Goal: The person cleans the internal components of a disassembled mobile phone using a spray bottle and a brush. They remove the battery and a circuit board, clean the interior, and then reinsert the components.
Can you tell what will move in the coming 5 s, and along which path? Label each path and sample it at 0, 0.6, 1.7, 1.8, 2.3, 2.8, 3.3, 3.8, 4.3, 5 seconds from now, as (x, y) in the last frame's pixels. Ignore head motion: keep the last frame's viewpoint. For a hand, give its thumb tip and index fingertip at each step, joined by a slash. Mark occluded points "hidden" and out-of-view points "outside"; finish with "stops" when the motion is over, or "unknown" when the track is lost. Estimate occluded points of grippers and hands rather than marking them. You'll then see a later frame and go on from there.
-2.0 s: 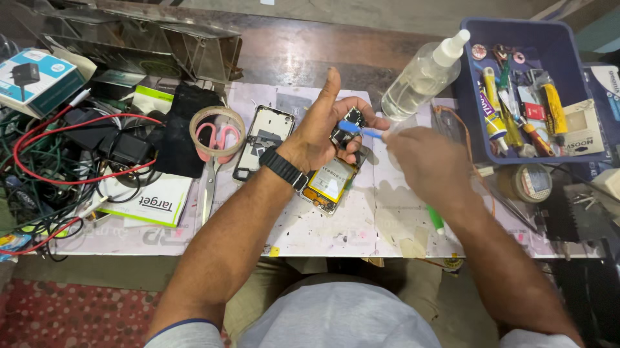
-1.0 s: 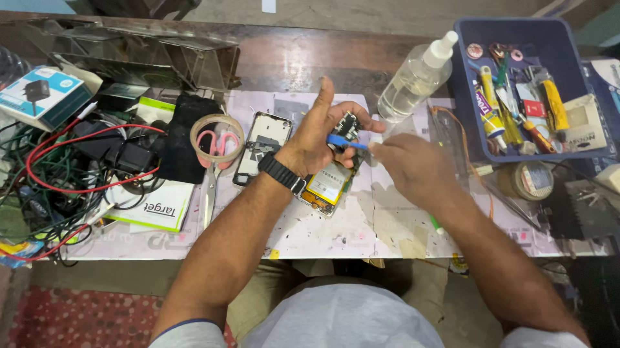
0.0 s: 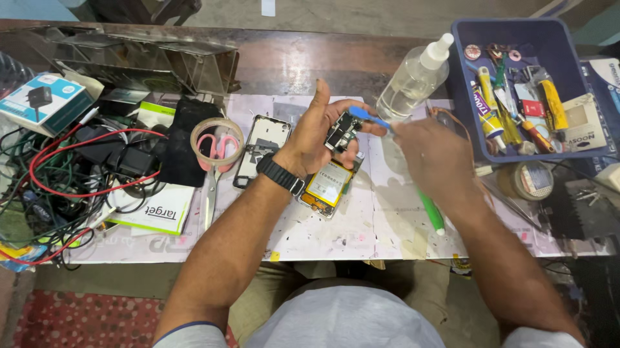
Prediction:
blue toothbrush: (379, 121) (388, 127) (368, 148) (368, 154) (362, 155) (356, 139) (352, 153) (356, 145) (354, 143) (367, 114)
right hand: (400, 138)/(396, 129) (408, 140)/(405, 138) (391, 161)/(386, 155) (393, 162)/(387, 158) (390, 165)/(384, 160) (381, 152)/(373, 144) (383, 162)/(372, 154) (386, 157)/(374, 147) (386, 156)/(376, 148) (397, 123)/(384, 111)

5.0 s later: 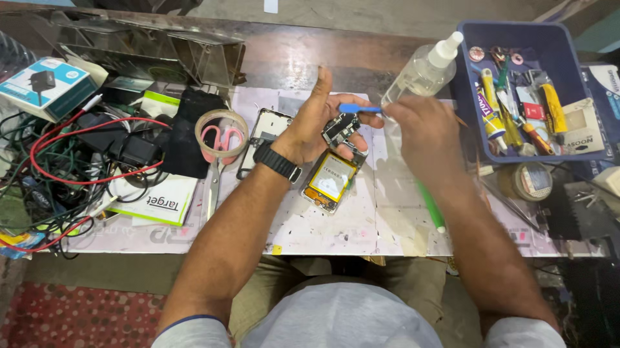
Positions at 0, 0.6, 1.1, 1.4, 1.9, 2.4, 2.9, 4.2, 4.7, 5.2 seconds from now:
blue toothbrush: (370, 110) (366, 120) (384, 117) (377, 123) (377, 129) (375, 131) (369, 134) (358, 131) (356, 134) (361, 143)
right hand: (399, 120)/(388, 107) (404, 129)/(388, 121) (417, 129)/(404, 119) (418, 133)/(399, 124) (415, 138)/(396, 130) (409, 145)/(392, 131) (404, 145)/(386, 137) (399, 140)/(376, 132) (383, 136)/(369, 131) (399, 154)/(379, 143)

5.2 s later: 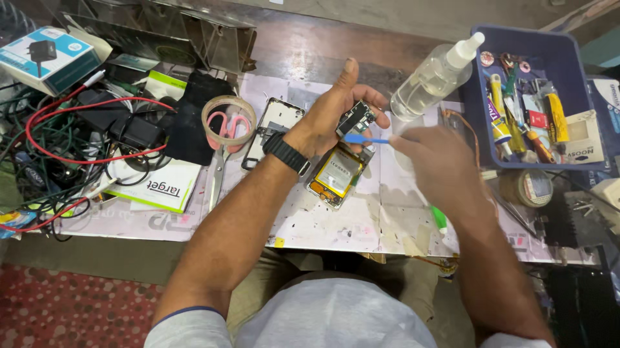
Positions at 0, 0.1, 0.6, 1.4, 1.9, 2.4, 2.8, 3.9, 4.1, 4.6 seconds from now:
blue toothbrush: (376, 140) (382, 143) (375, 132) (376, 127) (384, 115) (369, 130) (368, 142) (394, 109) (396, 114) (391, 120)
right hand: (414, 154)/(394, 141) (416, 157)/(401, 144) (403, 143)/(387, 132) (411, 134)/(396, 128) (416, 127)/(403, 115) (400, 137)/(381, 128) (406, 150)/(386, 141) (422, 126)/(411, 114) (421, 130)/(414, 122) (424, 136)/(409, 125)

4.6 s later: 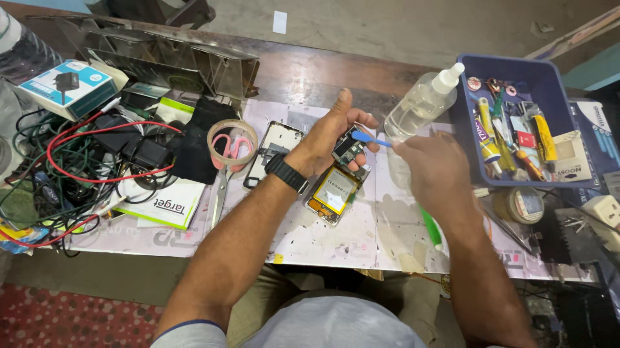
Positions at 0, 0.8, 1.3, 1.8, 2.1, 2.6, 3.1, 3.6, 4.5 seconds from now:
blue toothbrush: (382, 142) (374, 149) (372, 152) (391, 139) (386, 140) (372, 147) (371, 152) (381, 149) (439, 127)
small phone circuit board: (351, 144) (348, 141) (348, 143) (345, 136) (337, 137) (345, 148) (343, 149) (344, 147) hidden
left hand: (340, 90)/(374, 125) (336, 90)/(368, 124) (343, 93)/(365, 127) (353, 103)/(359, 122) (339, 98)/(366, 117) (337, 95)/(388, 138) (334, 93)/(386, 136) (332, 95)/(387, 138) (404, 198)/(398, 183)
right hand: (412, 156)/(398, 146) (407, 163)/(394, 154) (403, 166)/(389, 156) (415, 155)/(409, 143) (406, 157)/(404, 143) (395, 157)/(388, 148) (385, 156)/(385, 153) (404, 155)/(394, 148) (451, 144)/(455, 134)

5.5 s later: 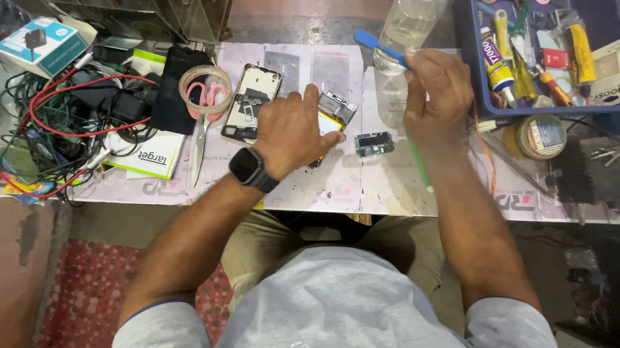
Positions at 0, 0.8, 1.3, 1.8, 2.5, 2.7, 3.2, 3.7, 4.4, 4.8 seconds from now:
blue toothbrush: (390, 53) (384, 60) (407, 50) (468, 24) (453, 32) (455, 32) (441, 39) (456, 34) (390, 51) (383, 67)
left hand: (338, 138)/(309, 98) (333, 128)/(312, 110) (328, 119)/(322, 105) (346, 87)/(341, 72) outside outside outside outside (333, 125)/(316, 102) (330, 134)/(321, 118)
right hand: (411, 73)/(413, 60) (403, 79)/(404, 64) (426, 74)/(429, 53) (456, 55)/(471, 27) (441, 62)/(458, 32) (442, 63)/(459, 32) (428, 67)/(445, 37) (444, 62)/(460, 30) (397, 80)/(396, 53) (394, 94)/(392, 67)

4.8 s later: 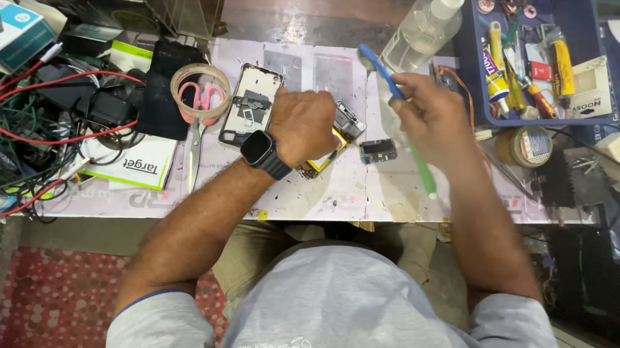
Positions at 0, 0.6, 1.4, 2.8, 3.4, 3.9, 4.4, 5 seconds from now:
blue toothbrush: (386, 77) (356, 105) (355, 106) (380, 113) (375, 104) (380, 100) (384, 101) (385, 109)
opened phone body with yellow-edged battery: (331, 140) (330, 154) (338, 162) (316, 107) (329, 102) stops
left hand: (328, 140)/(319, 124) (333, 147)/(322, 126) (338, 163)/(325, 124) (330, 107)/(326, 75) (337, 105)/(329, 77) (339, 106)/(327, 81) (338, 107)/(329, 78) (339, 104)/(328, 75)
right hand: (395, 105)/(395, 78) (362, 125)/(364, 101) (361, 125)/(360, 104) (383, 134)/(382, 109) (403, 119)/(392, 108) (410, 116)/(398, 104) (415, 118)/(403, 107) (417, 126)/(404, 116)

